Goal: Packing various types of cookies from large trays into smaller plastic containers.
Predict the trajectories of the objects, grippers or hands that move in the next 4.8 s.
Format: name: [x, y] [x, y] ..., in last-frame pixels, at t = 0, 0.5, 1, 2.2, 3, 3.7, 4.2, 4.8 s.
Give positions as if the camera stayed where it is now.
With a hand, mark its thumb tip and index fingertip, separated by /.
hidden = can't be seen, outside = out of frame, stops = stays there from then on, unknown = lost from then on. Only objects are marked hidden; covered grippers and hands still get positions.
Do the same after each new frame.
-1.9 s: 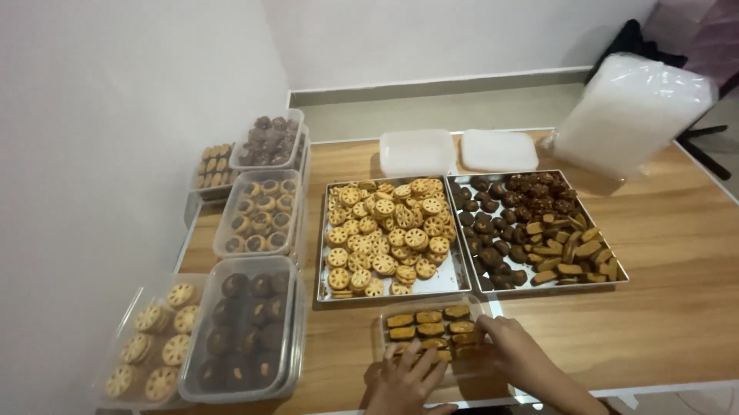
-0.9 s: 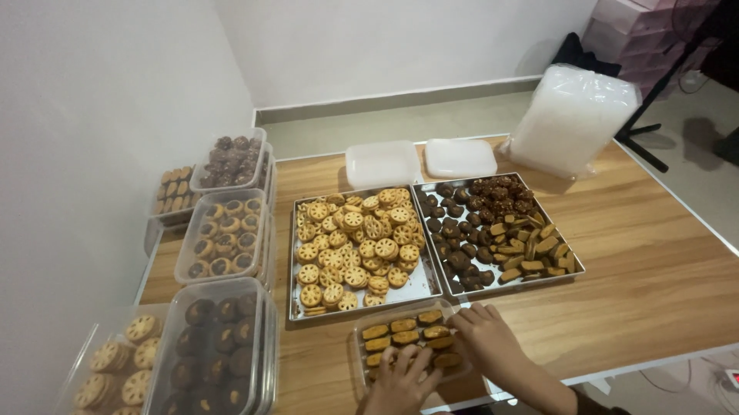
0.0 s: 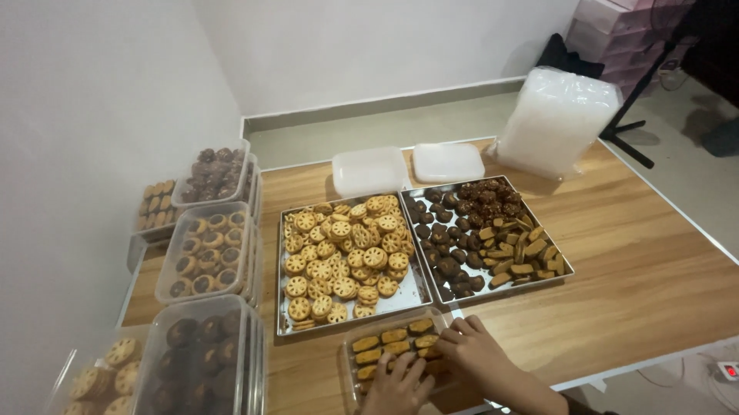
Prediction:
left hand: [425, 387]/[429, 379] [424, 385]/[430, 376] [416, 391]/[432, 372] [428, 388]/[429, 383] [434, 388]/[429, 381] [343, 377]/[344, 368] [350, 391]/[341, 367] [347, 387]/[339, 366]
right hand: [439, 370]/[439, 351] [432, 368]/[435, 350] [452, 354]/[441, 344] [443, 355]/[442, 347] [438, 369]/[438, 341] [558, 336]/[553, 323] [551, 264]/[548, 257] [526, 258]/[507, 234]

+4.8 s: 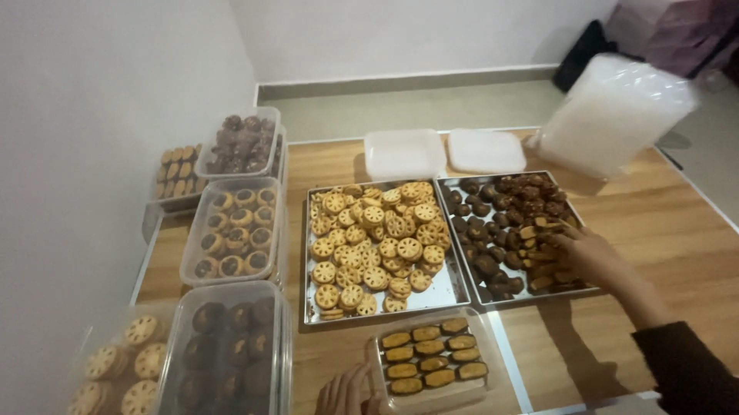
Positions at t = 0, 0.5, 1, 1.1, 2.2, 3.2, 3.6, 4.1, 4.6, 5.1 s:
oblong golden cookie with dark edges: hidden hidden [573, 271] [551, 285] [442, 361] [405, 390] [406, 392] [410, 396] stops
left hand: [379, 391]/[368, 366] [371, 389]/[366, 375] [373, 390]/[368, 374] [372, 390]/[368, 376] [371, 376]/[366, 361] [372, 364]/[380, 353] [393, 373]/[391, 363] [402, 377]/[383, 352] [403, 382]/[386, 356] [406, 386]/[391, 359]
right hand: [568, 263]/[549, 236] [584, 275]/[563, 250] [573, 276]/[574, 265] [552, 292]/[548, 282] [454, 352]/[444, 345] [417, 387]/[404, 376] [420, 385]/[413, 378] [419, 388]/[416, 383] [412, 387]/[405, 376] [415, 385]/[411, 378]

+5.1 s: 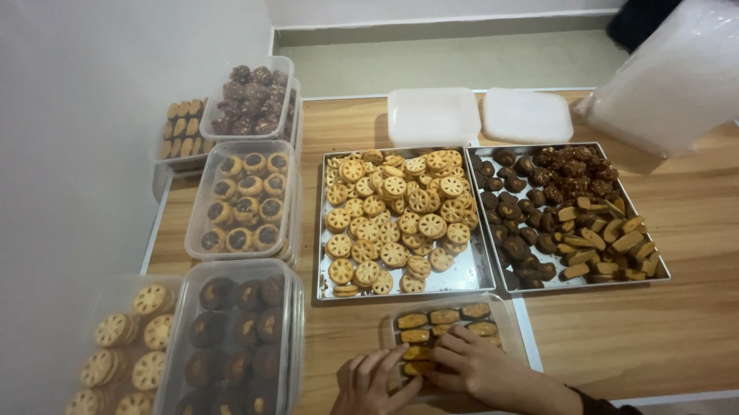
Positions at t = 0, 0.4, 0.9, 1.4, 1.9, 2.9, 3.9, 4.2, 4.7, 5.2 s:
oblong golden cookie with dark edges: hidden hidden hidden hidden [585, 240] [460, 367] stops
left hand: [420, 377]/[406, 350] [421, 383]/[412, 361] [422, 387]/[410, 365] [434, 406]/[413, 359] [421, 382]/[401, 342] [421, 404]/[412, 363] [473, 409]/[459, 382] [470, 405]/[459, 385] [467, 399]/[450, 374] [465, 388]/[450, 372]
right hand: [430, 380]/[426, 372] [476, 369]/[459, 348] [642, 318]/[638, 303] [594, 249]/[595, 239] [585, 251]/[594, 250] [469, 388]/[468, 385] [465, 373]/[467, 351] [471, 370]/[479, 359] [477, 375]/[469, 364] [471, 379]/[473, 372]

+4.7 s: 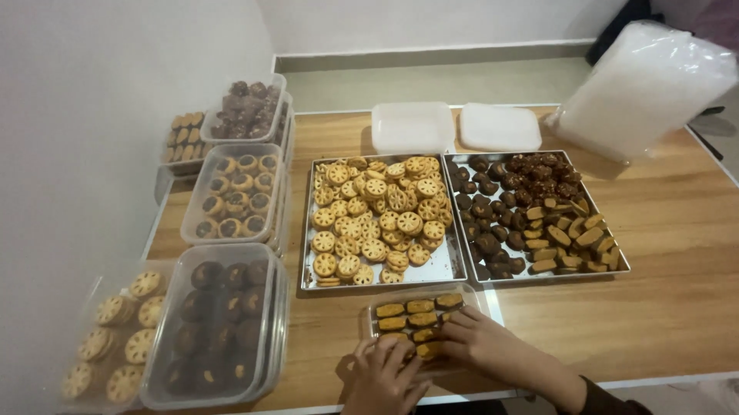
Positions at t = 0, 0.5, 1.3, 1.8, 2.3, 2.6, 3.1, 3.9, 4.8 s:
left hand: [434, 378]/[419, 356] [432, 368]/[420, 355] [424, 362]/[420, 354] [424, 361]/[419, 348] [442, 384]/[436, 350] [442, 392]/[437, 360] [426, 378]/[417, 353] [354, 359]/[350, 363] [354, 338]/[346, 347]
right hand: [445, 358]/[437, 348] [434, 357]/[438, 351] [439, 363]/[437, 358] [450, 352]/[440, 340] [457, 354]/[456, 334] [462, 349]/[458, 334] [474, 349]/[469, 335] [548, 346]/[545, 340] [649, 290]/[648, 273]

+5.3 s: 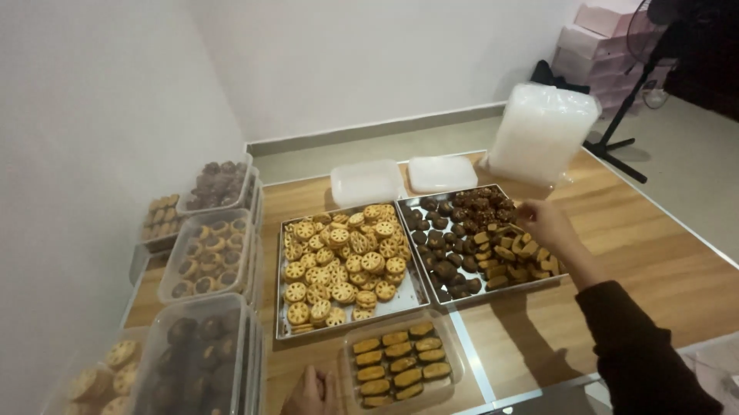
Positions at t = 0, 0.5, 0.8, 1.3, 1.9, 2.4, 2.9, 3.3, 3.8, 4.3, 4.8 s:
oblong golden cookie with dark edges: hidden hidden [484, 238] [490, 233] [439, 367] [438, 384] [440, 385] hidden hidden hidden hidden
left hand: [329, 375]/[321, 387] [327, 376]/[322, 389] [327, 379]/[325, 390] [328, 378]/[324, 390] [331, 379]/[326, 386] [330, 376]/[324, 386] [361, 376]/[367, 392] [430, 390]/[426, 377] [429, 385]/[428, 379] [426, 373]/[427, 368] [428, 367]/[426, 367]
right hand: [518, 224]/[515, 221] [492, 237]/[499, 234] [483, 237]/[492, 236] [498, 234]/[497, 238] [453, 354]/[451, 356] [439, 383]/[445, 379] [445, 375]/[443, 365] [448, 371]/[451, 369] [435, 384]/[443, 360] [446, 389]/[441, 373] [445, 385]/[450, 375]

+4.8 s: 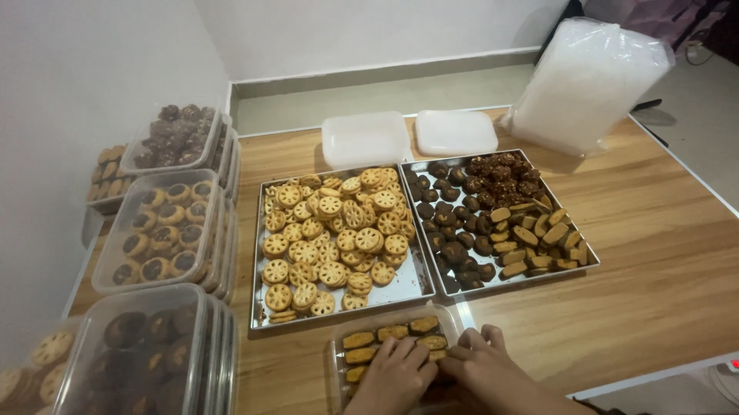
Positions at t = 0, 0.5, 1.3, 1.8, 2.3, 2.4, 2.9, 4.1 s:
right hand: [445, 386]/[451, 375] [448, 388]/[448, 374] [442, 393]/[444, 375] [443, 389]/[442, 375] [441, 397]/[433, 376] [439, 394]/[430, 376] [425, 403]/[423, 385] [434, 396]/[430, 380]

